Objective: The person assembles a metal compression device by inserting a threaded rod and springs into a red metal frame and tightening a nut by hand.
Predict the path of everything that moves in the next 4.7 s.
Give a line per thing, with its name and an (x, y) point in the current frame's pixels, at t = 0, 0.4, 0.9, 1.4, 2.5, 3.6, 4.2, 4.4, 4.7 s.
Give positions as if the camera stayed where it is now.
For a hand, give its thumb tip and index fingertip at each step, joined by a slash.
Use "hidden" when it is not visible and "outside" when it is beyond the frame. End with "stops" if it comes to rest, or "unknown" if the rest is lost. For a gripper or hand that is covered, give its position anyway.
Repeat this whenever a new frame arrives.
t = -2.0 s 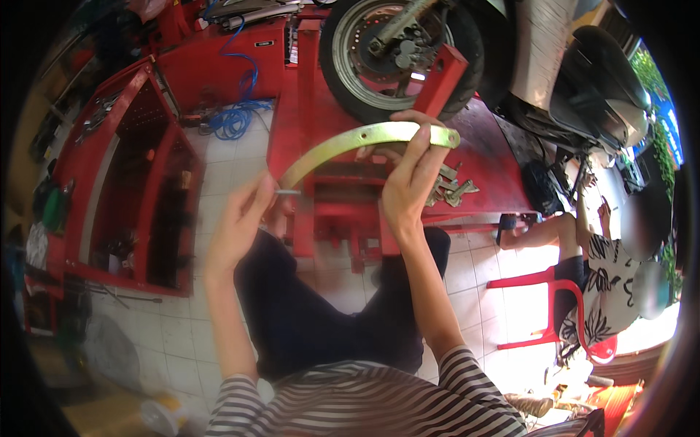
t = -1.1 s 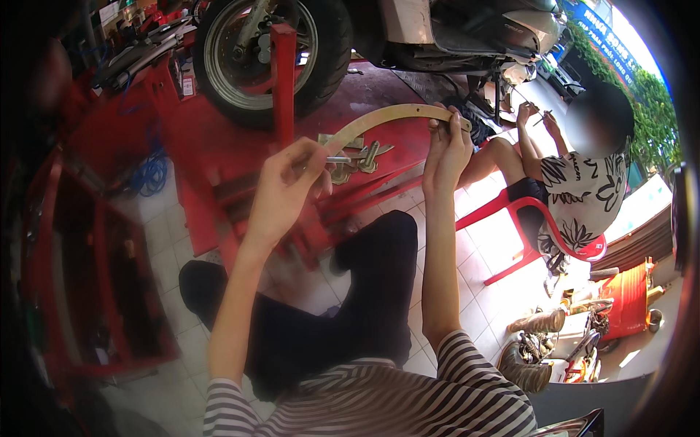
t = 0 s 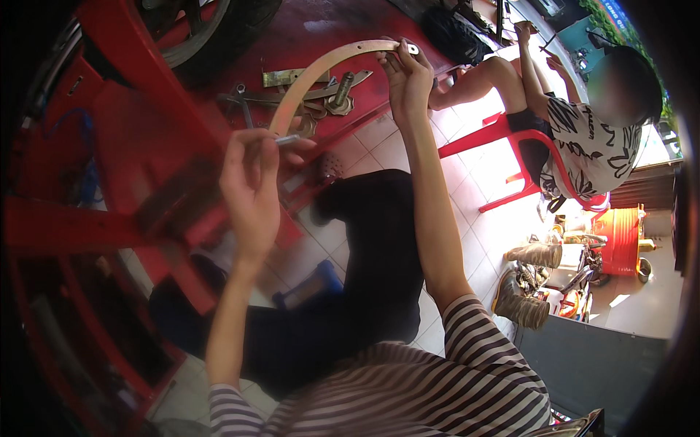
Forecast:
curved brass strip with holes: (328, 59) (349, 57) (334, 76) (318, 105) (259, 130) stops
small silver bolt: (287, 140) (275, 106) (273, 133) (275, 125) hidden hidden hidden hidden hidden
red metal frame with two arms: (180, 197) (180, 197) (180, 197) (180, 197) (180, 197) (173, 208) (167, 209) (167, 201) (172, 199)
left hand: (270, 136)/(276, 132) (259, 105)/(272, 105) (258, 135)/(273, 137) (269, 138)/(281, 136) (110, 324)/(99, 390) (55, 224)/(60, 219) (56, 227)/(60, 215) (52, 216)/(63, 207) (64, 213)/(67, 204)
right hand: (407, 42)/(397, 39) (408, 60)/(404, 58) (388, 75)/(389, 76) (362, 92)/(368, 87) (389, 57)/(404, 51) (89, 101)/(105, 88) (83, 100)/(101, 82) (90, 106)/(105, 77) (115, 121)/(123, 83)

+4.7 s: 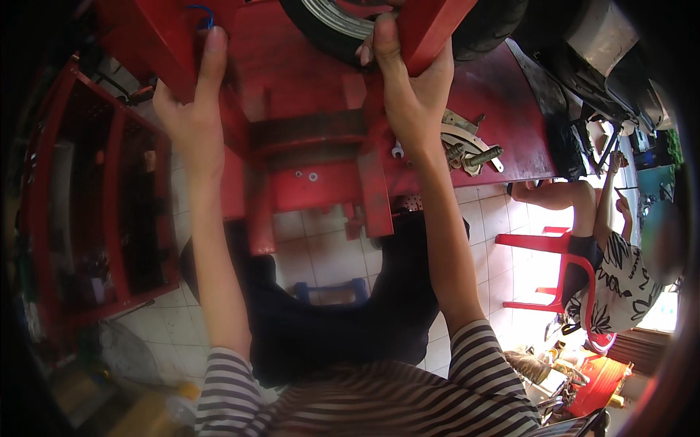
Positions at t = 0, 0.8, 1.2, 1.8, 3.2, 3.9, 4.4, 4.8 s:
threaded rod with brass knob: (454, 155) (454, 155) (446, 154) (454, 150) (61, 80) hidden hidden hidden
left hand: (215, 48)/(215, 46) (244, 62)/(195, 53) (211, 112)/(153, 170) (419, 186)/(404, 116) unknown
right hand: (372, 25)/(391, 5) (448, 75)/(450, 72) (444, 163)/(444, 144) (465, 170)/(475, 136) (137, 70)/(161, 16) (136, 70)/(157, 17) (129, 76)/(155, 24) (137, 75)/(158, 16)

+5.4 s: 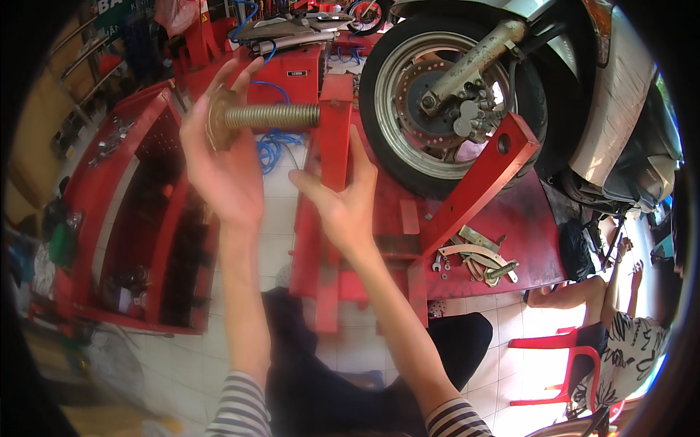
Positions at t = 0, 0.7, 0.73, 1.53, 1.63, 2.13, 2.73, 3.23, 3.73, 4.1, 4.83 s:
left hand: (190, 102)/(231, 66) (203, 149)/(204, 120) (204, 153)/(204, 124) (209, 145)/(184, 137) (206, 149)/(182, 140) (214, 154)/(182, 151) (207, 151)/(178, 140) (190, 140)/(191, 110) (182, 139)/(222, 109) (191, 142)/(213, 89) (188, 124)/(156, 97)

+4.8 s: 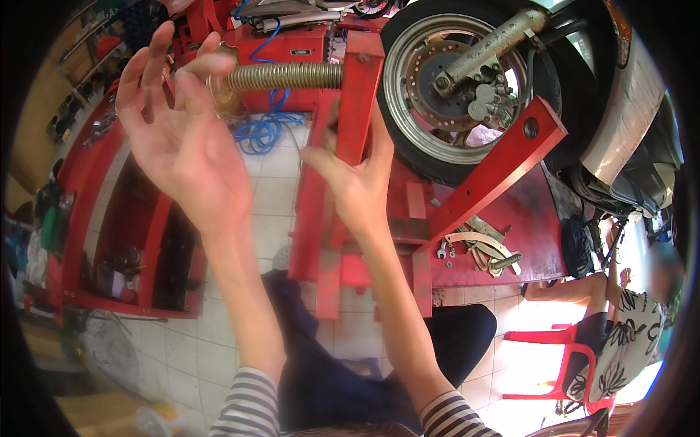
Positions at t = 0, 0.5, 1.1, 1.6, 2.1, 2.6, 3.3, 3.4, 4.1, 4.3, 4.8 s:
left hand: (189, 72)/(154, 45) (203, 87)/(225, 70) (165, 99)/(180, 46) (178, 87)/(185, 51) (197, 84)/(220, 38) (133, 119)/(158, 76) (166, 64)/(201, 18) (165, 63)/(193, 17) (168, 92)/(160, 47) (160, 107)/(164, 73) (132, 97)/(194, 34)

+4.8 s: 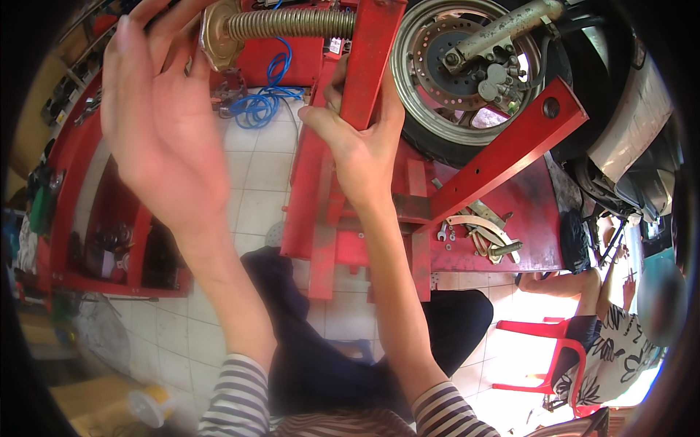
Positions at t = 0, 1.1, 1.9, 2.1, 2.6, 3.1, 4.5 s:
left hand: (108, 46)/outside (133, 51)/outside (81, 76)/outside (131, 44)/(187, 42) unknown

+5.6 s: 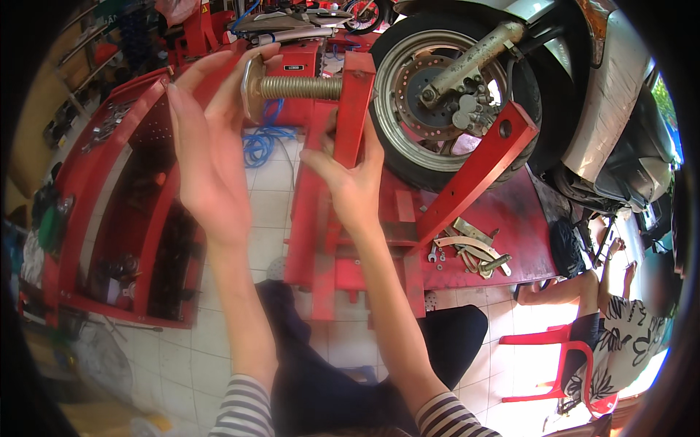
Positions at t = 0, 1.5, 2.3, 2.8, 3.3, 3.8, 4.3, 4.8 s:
threaded rod with brass knob: (291, 87) (300, 91) (302, 91) (295, 97) (311, 100) (300, 97) stops
left hand: (168, 94)/(233, 43) (236, 92)/(255, 71) (223, 96)/(239, 62) (225, 103)/(246, 58) (185, 142)/(218, 67) (212, 112)/(231, 72) (219, 103)/(250, 73) (242, 106)/(258, 70)

